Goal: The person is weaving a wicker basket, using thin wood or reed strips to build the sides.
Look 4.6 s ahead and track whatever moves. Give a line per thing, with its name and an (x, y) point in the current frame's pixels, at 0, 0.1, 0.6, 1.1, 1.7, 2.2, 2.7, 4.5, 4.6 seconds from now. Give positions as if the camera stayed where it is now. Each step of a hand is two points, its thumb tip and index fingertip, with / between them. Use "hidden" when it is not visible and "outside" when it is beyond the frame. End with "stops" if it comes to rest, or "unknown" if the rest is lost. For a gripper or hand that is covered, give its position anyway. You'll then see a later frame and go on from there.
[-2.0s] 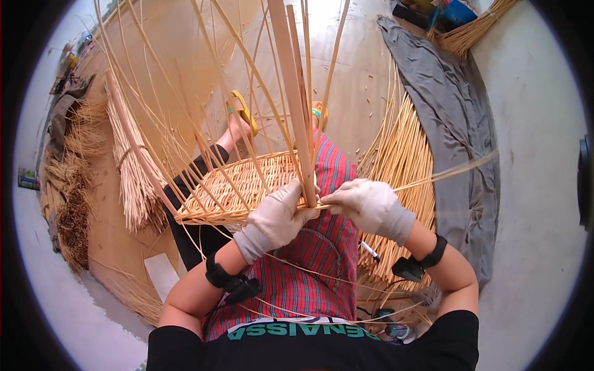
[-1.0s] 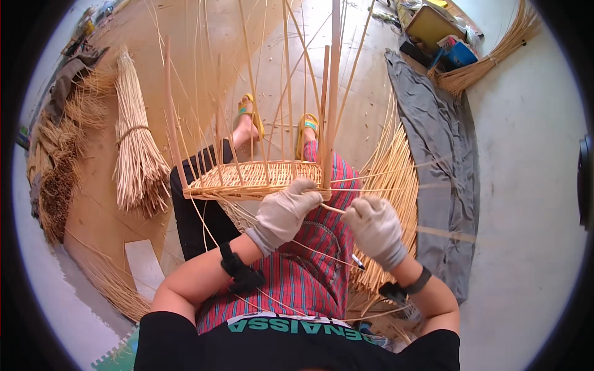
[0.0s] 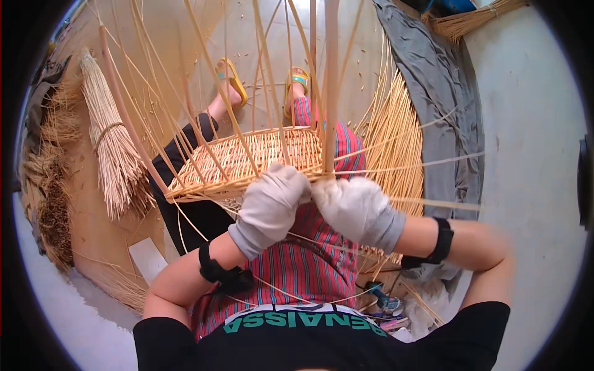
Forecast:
wicker basket with upright stakes: (252, 161) (252, 164) (252, 160) (262, 156) (261, 154) (242, 192) (269, 182) (252, 168) (250, 170)
left hand: (300, 198)/(303, 193) (301, 190)/(299, 185) (318, 159)/(316, 150) (322, 184)/(321, 165) (326, 186)/(321, 166) (322, 214)/(303, 197) (252, 234)/(245, 216) (225, 195)/(227, 184) (225, 195)/(227, 185)
right hand: (320, 205)/(320, 198) (332, 189)/(331, 179) (349, 171)/(349, 163) (348, 185)/(349, 176) (321, 159)/(324, 114) (327, 185)/(344, 138) (323, 201)/(330, 198) (291, 203)/(294, 189) (291, 201)/(294, 187)

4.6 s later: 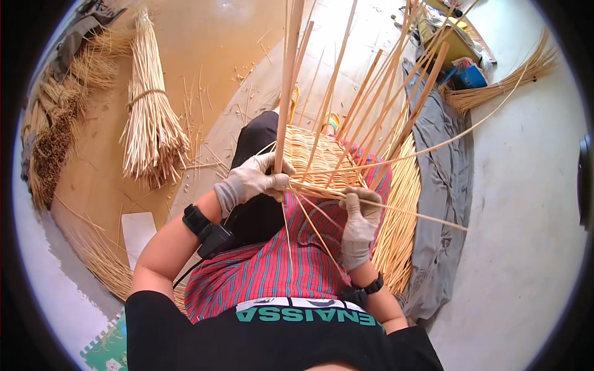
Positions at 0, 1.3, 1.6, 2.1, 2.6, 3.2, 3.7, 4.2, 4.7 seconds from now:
wicker basket with upright stakes: (320, 163) (319, 161) (317, 163) (303, 159) (303, 153) (307, 155) (310, 153) (307, 158) (301, 158)
left hand: (289, 178)/(290, 172) (285, 175)/(284, 172) (289, 175)/(285, 171) (293, 173)/(267, 154) (310, 186)/(320, 168) (304, 187)/(315, 169) (308, 187)/(317, 152) (301, 183)/(320, 161) (320, 181)/(339, 154)
right hand: (348, 192)/(352, 183) (309, 202)/(303, 181) (352, 172)/(367, 143) (301, 97)/(308, 92) (304, 77)/(305, 89) (350, 195)/(341, 199) (362, 132)/(364, 112) (378, 172)/(404, 148) (401, 205)/(385, 199)

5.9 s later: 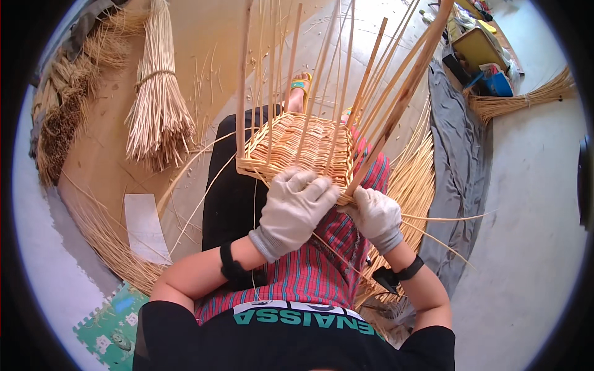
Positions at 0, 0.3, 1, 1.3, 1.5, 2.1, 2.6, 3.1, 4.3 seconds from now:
wicker basket with upright stakes: (299, 150) (304, 150) (303, 149) (301, 170) (304, 199) (319, 171) (332, 169) (319, 162) (311, 163)
left hand: (326, 201)/(339, 185) (349, 195)/(354, 182) (344, 201)/(346, 183) (316, 225)/(308, 207) (291, 258)/(283, 245) (269, 167)/(266, 154) (272, 170)/(268, 158) (271, 171)/(262, 160) (284, 166)/(258, 163)
right hand: (343, 208)/(354, 191) (350, 208)/(356, 192) (348, 176)/(367, 127) (360, 211)/(366, 193) (373, 211)/(377, 193) (317, 200)/(323, 177) (299, 139)/(302, 110) (342, 181)/(359, 164) (335, 181)/(335, 169)

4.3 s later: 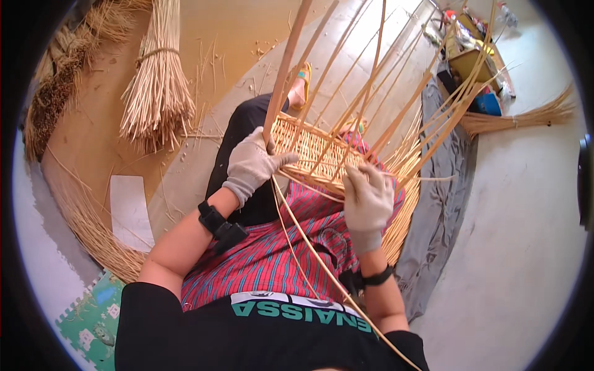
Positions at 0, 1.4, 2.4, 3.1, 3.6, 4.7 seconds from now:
wicker basket with upright stakes: (320, 158) (335, 163) (308, 154) (312, 156) (314, 151) (317, 155)
left hand: (294, 158)/(267, 152) (295, 169)/(318, 149) (308, 186)/(318, 159) (173, 145)/(174, 143) (169, 232)/(171, 234) (123, 178)/(125, 171)
right hand: (345, 176)/(347, 165) (382, 156)/(383, 150) (334, 193)/(351, 175) (340, 194)/(359, 179) (337, 182)/(364, 168) (344, 180)/(363, 163)

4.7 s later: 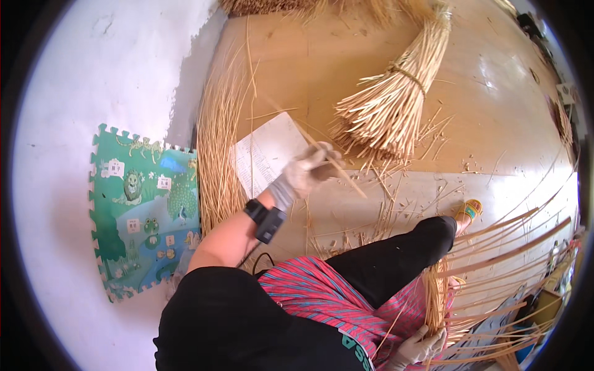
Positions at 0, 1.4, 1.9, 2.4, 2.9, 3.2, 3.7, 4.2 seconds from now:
wicker basket with upright stakes: (436, 299) (446, 317) (446, 317) (445, 318) (443, 310) (444, 319) stops
thin reed strip: (323, 154) outside outside outside hidden hidden hidden hidden
left hand: (320, 154)/(328, 152) (407, 328)/(412, 333) (393, 322)/(399, 326) (397, 326)/(405, 328) (415, 313)/(438, 314) (423, 332)/(440, 333) (420, 335)/(432, 331) (431, 328)/(439, 327)
right hand: (428, 327)/(446, 328) (410, 344)/(417, 342) (407, 341)/(416, 337) (430, 329)/(428, 322) (471, 323)/(492, 317) (445, 350)/(452, 345) (430, 354)/(428, 348) (465, 336)/(492, 331)

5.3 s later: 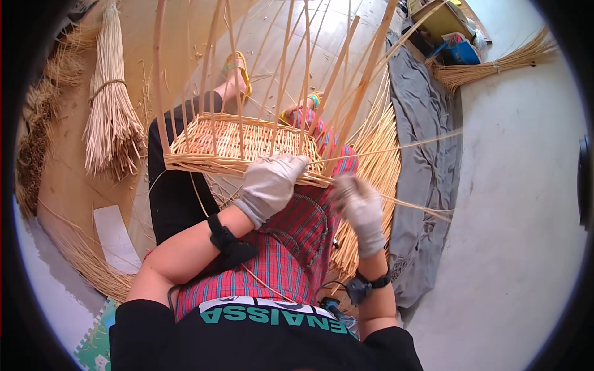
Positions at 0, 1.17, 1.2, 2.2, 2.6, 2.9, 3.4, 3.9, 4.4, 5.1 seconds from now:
wicker basket with upright stakes: (247, 148) (247, 143) (248, 142) (213, 137) (334, 111) (267, 137) (233, 153) (240, 159) (242, 155) (236, 152)
left hand: (295, 176)/(302, 162) (301, 180)/(303, 161) (303, 179)/(306, 154) (300, 155)/(289, 136) (262, 222)/(262, 198) (219, 149)/(224, 124) (206, 162)/(207, 147) (208, 161)/(209, 147) (210, 163)/(212, 149) (204, 171)/(205, 158)
right hand: (340, 168)/(331, 168) (315, 191)/(326, 180) (318, 191)/(325, 179) (318, 142)/(344, 103) (344, 159)/(353, 145) (312, 151)/(317, 137) (273, 168)/(275, 151) (141, 353)/(137, 341) (115, 320)/(121, 315) (365, 186)/(358, 144)

